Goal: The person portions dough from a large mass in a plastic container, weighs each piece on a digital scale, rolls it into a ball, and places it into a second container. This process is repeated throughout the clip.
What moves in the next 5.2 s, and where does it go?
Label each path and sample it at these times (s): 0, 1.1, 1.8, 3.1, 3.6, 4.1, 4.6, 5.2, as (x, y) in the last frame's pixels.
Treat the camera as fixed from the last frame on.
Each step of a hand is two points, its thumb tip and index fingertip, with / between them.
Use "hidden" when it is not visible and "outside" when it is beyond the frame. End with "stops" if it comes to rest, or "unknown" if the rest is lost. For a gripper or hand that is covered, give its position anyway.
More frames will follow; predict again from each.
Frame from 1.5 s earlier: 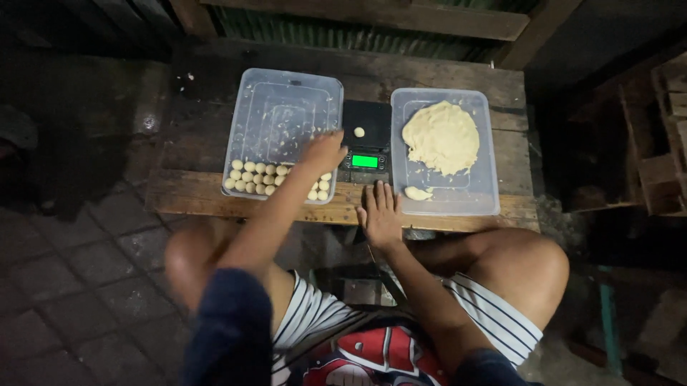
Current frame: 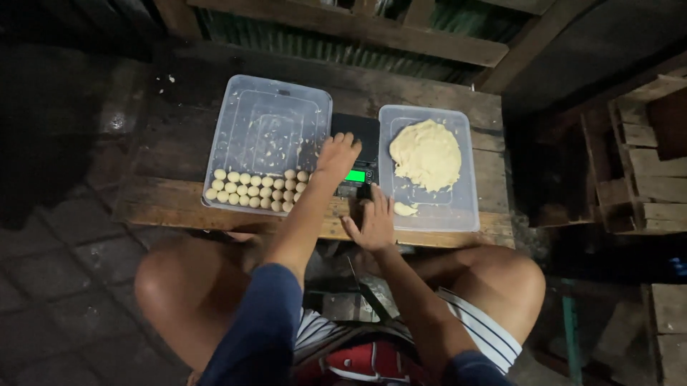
left hand: (354, 153)/(358, 143) (378, 253)/(389, 249) (357, 296)/(365, 234) (283, 170)/(277, 165) (280, 167)/(276, 173) (528, 361)/(548, 350) outside (375, 260)/(376, 248)
right hand: (344, 219)/(361, 204) (375, 283)/(381, 218) (370, 278)/(382, 219) (399, 254)/(401, 257) (402, 245)/(405, 243) (408, 240)/(413, 231) (415, 230)/(421, 221) (398, 220)/(402, 212)

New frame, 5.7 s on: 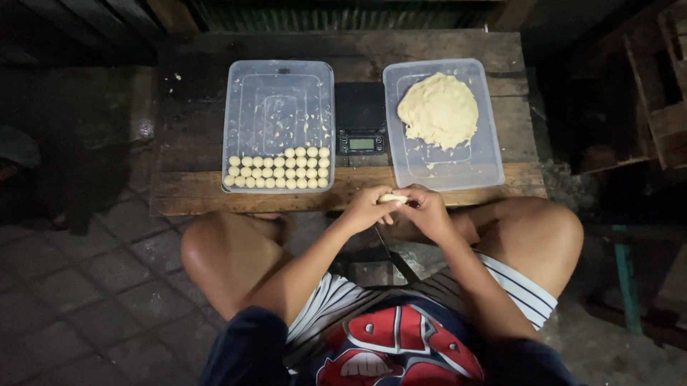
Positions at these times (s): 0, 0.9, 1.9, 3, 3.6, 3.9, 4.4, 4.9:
small dough portion: (393, 198) (430, 186) (359, 114) stops
small irregular dough lump: hidden (398, 165) hidden (417, 168) (415, 175) (414, 189) (415, 179) hidden
left hand: (400, 205)/(399, 192) (399, 171)/(404, 162) (371, 186)/(371, 182) (372, 185)/(371, 184) (403, 185)/(400, 172) (415, 190)/(416, 183) (414, 168)/(413, 171) (408, 183)/(410, 163)
right hand: (391, 208)/(392, 192) (433, 189)/(433, 184) (371, 113)/(379, 108) (428, 176)/(421, 161) (419, 182)/(422, 174) (410, 193)/(409, 187) (436, 187)/(440, 187) (424, 159)/(430, 155)

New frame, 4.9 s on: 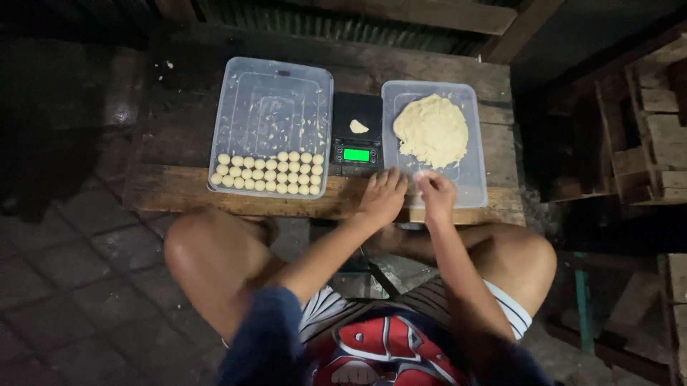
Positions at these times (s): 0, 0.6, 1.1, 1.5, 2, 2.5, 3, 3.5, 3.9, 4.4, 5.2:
small dough portion: (359, 127) (359, 127) (356, 126) (355, 145) hidden hidden hidden hidden hidden hidden hidden
left hand: (401, 198)/(405, 179) (357, 223)/(362, 214) (351, 231)/(365, 217) (347, 168)/(335, 160) (384, 191)/(387, 185) (405, 214)/(407, 216) (391, 179)/(418, 182) (400, 208)/(419, 206) (402, 231)/(416, 205) (370, 230)/(385, 193) (391, 201)/(404, 202)
right hand: (418, 176)/(423, 173) (367, 121)/(367, 119) (356, 132)/(360, 119) (358, 153)/(368, 133) (392, 197)/(407, 184) (394, 235)/(413, 173) (370, 257)/(381, 192) (399, 233)/(411, 186) (404, 227)/(424, 179) (387, 244)/(403, 195) (386, 250)/(409, 189)

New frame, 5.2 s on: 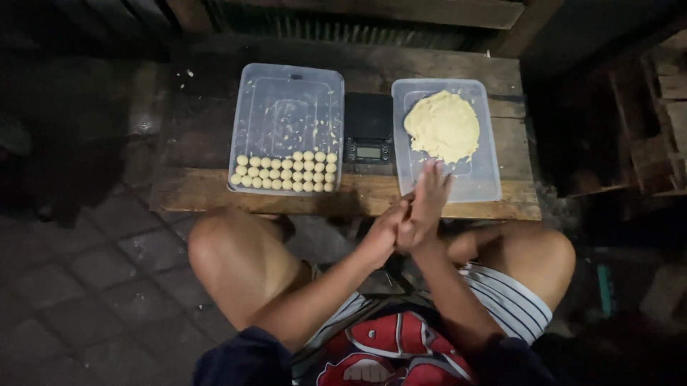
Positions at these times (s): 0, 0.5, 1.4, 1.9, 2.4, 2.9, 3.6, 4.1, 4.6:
small dough portion: hidden hidden (381, 213) (324, 178) (272, 147) hidden hidden (283, 158) (283, 158)
small irregular dough lump: (418, 184) (418, 184) (418, 184) (418, 184) (418, 184) (418, 184) (418, 184) (432, 178) (396, 193)
left hand: (398, 196)/(411, 197) (381, 222)/(389, 192) (364, 189)/(388, 195) (349, 172)/(343, 169) (282, 147)/(276, 146) (286, 150)/(284, 152) (324, 162)/(315, 148) (349, 203)/(343, 190) (386, 205)/(391, 188)
right hand: (395, 242)/(415, 181) (406, 227)/(421, 171) (406, 206)/(430, 171) (455, 209)/(460, 211) (457, 207)/(462, 201) (454, 204)/(455, 200) (428, 197)/(437, 184) (433, 176)/(433, 177) (400, 195)/(401, 193)

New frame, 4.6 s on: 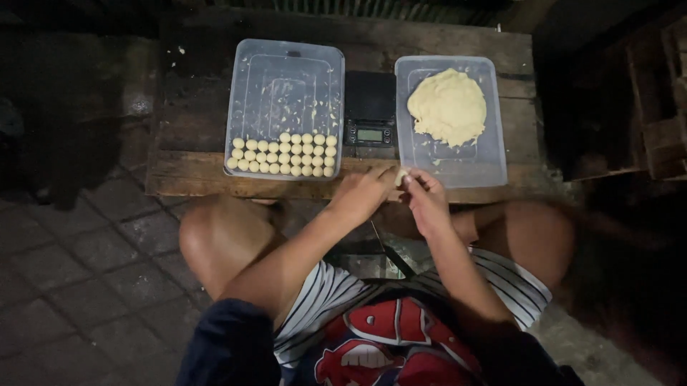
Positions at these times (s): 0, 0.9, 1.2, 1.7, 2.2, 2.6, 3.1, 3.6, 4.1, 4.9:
small irregular dough lump: (401, 176) (357, 146) (345, 123) (371, 105) (367, 107) (367, 107) (378, 124) (391, 143) (399, 172) (400, 170)
left hand: (391, 189)/(396, 171) (367, 146)/(367, 148) (349, 117)/(356, 122) (374, 112)/(368, 80) (308, 149)/(290, 127) (284, 147)/(269, 126) (279, 134)/(268, 119) (359, 148)/(357, 139) (405, 179)/(408, 165) (409, 178)/(412, 168)
right hand: (405, 178)/(406, 176) (370, 170)/(382, 162) (366, 170)/(380, 154) (368, 167)/(383, 146) (372, 166)/(386, 150) (374, 157)/(395, 130) (370, 118)/(364, 94) (383, 151)/(389, 144) (403, 182)/(408, 168) (410, 173)/(406, 171)

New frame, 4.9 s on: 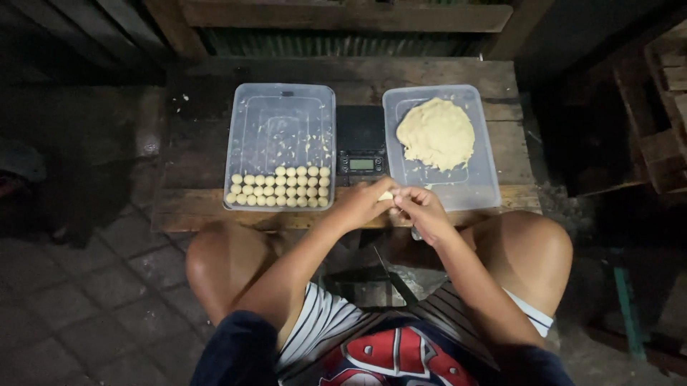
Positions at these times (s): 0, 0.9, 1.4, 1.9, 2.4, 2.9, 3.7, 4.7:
small irregular dough lump: (386, 195) (340, 159) (359, 134) (357, 133) (357, 133) (357, 133) (357, 133) (370, 194)
left hand: (394, 203)/(396, 193) (337, 152)/(348, 150) (360, 140)/(362, 131) (352, 167)/(349, 148) (322, 193)/(317, 174) (321, 193)/(317, 172) (321, 191)/(314, 177) (378, 197)/(374, 192)
right hand: (396, 198)/(393, 196) (415, 185)/(416, 177) (379, 196)/(390, 179) (376, 196)/(385, 173) (371, 190)/(379, 169) (387, 188)/(391, 192) (379, 152)/(376, 144) (369, 201)/(369, 189)

